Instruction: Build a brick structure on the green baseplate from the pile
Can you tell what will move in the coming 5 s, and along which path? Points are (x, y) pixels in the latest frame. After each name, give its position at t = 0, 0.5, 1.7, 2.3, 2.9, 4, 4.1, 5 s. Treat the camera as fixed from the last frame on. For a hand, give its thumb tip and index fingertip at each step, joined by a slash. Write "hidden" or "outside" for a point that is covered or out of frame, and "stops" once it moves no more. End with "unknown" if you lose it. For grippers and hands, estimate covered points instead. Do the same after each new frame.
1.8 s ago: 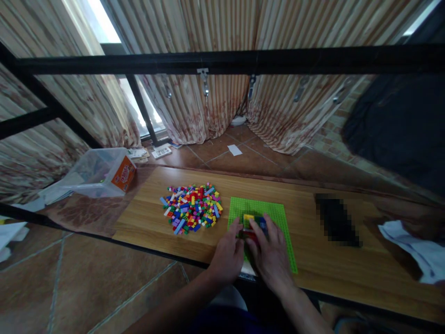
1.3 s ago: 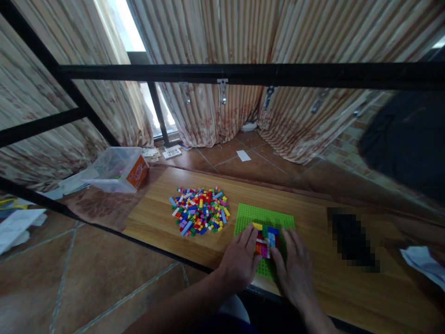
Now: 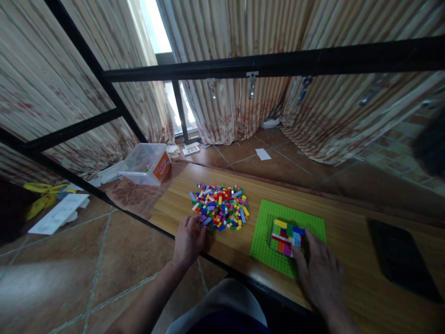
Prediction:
long light blue brick: (207, 222) (210, 218) (281, 232) (284, 235) hidden (284, 236) stops
left hand: (204, 226)/(203, 218) (208, 223)/(209, 218) (282, 239)/(281, 232) (287, 245)/(286, 233) (284, 245)/(284, 234) (206, 228)/(209, 229) (201, 222)/(203, 221) (190, 199)/(192, 198)
right hand: (294, 247)/(305, 230) (294, 247)/(305, 230) (294, 245)/(304, 229) (295, 245)/(302, 232) (296, 246)/(302, 233) (297, 250)/(302, 237) stops

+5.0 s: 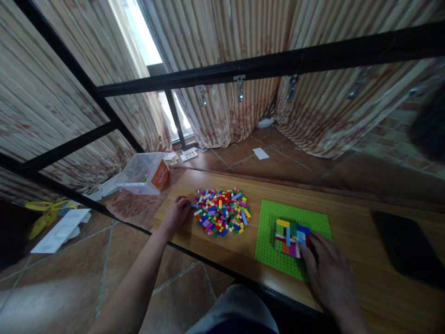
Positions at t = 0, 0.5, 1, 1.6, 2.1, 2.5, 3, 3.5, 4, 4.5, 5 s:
long light blue brick: (193, 205) (198, 210) (248, 246) (227, 248) (246, 246) (271, 255) (286, 238) (286, 232) stops
small dark green brick: hidden hidden (253, 248) (237, 226) hidden hidden hidden hidden hidden hidden hidden
left hand: (190, 206)/(192, 205) (199, 214)/(197, 214) (247, 253)/(242, 252) (227, 256)/(226, 256) (248, 254)/(245, 257) (274, 261)/(267, 265) (283, 252)/(280, 247) (289, 259)/(285, 238) (293, 263)/(289, 238) (291, 260)/(287, 235) (279, 260)/(285, 231)
right hand: (301, 250)/(305, 237) (303, 248)/(307, 236) (256, 252)/(254, 241) (239, 226)/(234, 224) (253, 259)/(250, 238) (273, 267)/(270, 246) (286, 247)/(285, 228) (290, 241)/(281, 222) (292, 241)/(281, 222) (308, 233)/(302, 223) (309, 236)/(303, 227)

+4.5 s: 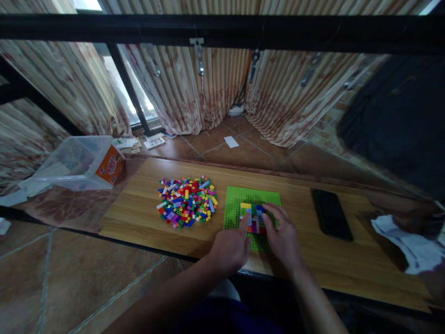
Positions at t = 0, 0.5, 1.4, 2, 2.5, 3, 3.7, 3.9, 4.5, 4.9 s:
red brick: hidden hidden hidden hidden hidden hidden (199, 195) (225, 216) (243, 220) (245, 220)
left hand: (251, 240)/(249, 218) (242, 242)/(248, 215) (222, 241)/(225, 227) (180, 226)/(180, 230) (173, 211)/(173, 205) (189, 190)/(186, 190) (201, 200)/(199, 201) (226, 219)/(225, 218) (246, 226)/(241, 223) (247, 228)/(244, 220)

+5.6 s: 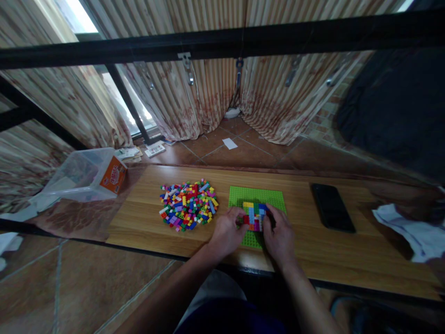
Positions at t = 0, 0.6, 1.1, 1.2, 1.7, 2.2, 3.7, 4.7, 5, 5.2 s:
red brick: (246, 219) (246, 218) (247, 219) (247, 220) (246, 219) (245, 219) (244, 211) (244, 207) stops
left hand: (244, 226)/(246, 218) (245, 227)/(245, 217) (245, 215)/(244, 212) (246, 216)/(245, 211) (247, 217)/(244, 211) (237, 215)/(240, 210) (246, 222)/(242, 204) (186, 221)/(186, 210) (172, 209)/(177, 205) (174, 207)/(178, 204)
right hand: (266, 217)/(265, 205) (267, 217)/(265, 205) (266, 217)/(265, 205) (266, 217)/(265, 205) (266, 217)/(264, 205) (266, 217)/(265, 204) (259, 208)/(255, 204) (260, 205)/(255, 201) stops

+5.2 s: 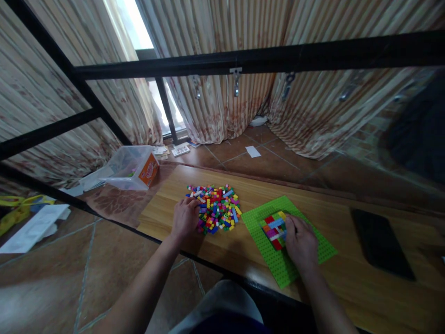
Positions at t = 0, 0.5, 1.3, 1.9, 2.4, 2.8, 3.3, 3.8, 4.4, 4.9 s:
long dark blue brick: hidden (196, 204) (271, 233) (279, 228) (279, 227) (270, 228) (267, 227) (271, 228) (276, 229) (280, 231)
left hand: (198, 207)/(202, 205) (197, 207)/(198, 205) (273, 236)/(276, 235) (274, 234)/(279, 232) (276, 233)/(277, 227) (274, 232)/(272, 215) (271, 231)/(269, 213) (273, 228)/(271, 214) (270, 227)/(270, 215) (229, 228)/(231, 221)
right hand: (289, 221)/(282, 216) (311, 222)/(297, 216) (308, 221)/(295, 217) (303, 221)/(293, 218) (300, 221)/(292, 218) (282, 222)/(283, 213) (279, 221)/(281, 213) (280, 221)/(282, 213) (281, 220)/(281, 212) (282, 236)/(289, 217)

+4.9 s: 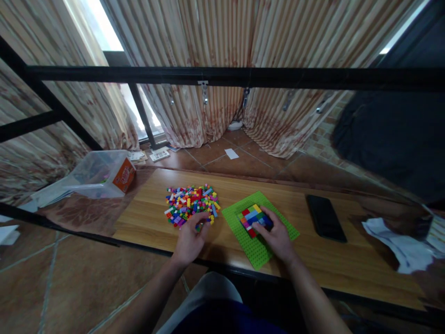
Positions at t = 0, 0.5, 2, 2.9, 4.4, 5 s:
green baseplate with brick structure: (259, 225) (263, 223) (265, 223) (261, 221) (264, 218) (264, 218)
long light blue brick: (252, 216) (257, 213) (257, 212) stops
long light blue brick: (250, 214) (256, 212) (257, 210) stops
red brick: (245, 212) (251, 208) (253, 206) (251, 204) (255, 204) (255, 204)
small purple brick: hidden hidden hidden hidden (261, 239) (270, 225)
left hand: (208, 223)/(210, 216) (190, 222)/(189, 213) (178, 209)/(183, 204) (181, 206)/(183, 207) (263, 237)/(260, 241) (249, 229)/(251, 226)
right hand: (254, 224)/(260, 207) (250, 228)/(267, 207) (248, 225)/(266, 211) (254, 223)/(267, 210) (263, 245)/(263, 235) (269, 228)/(271, 226)

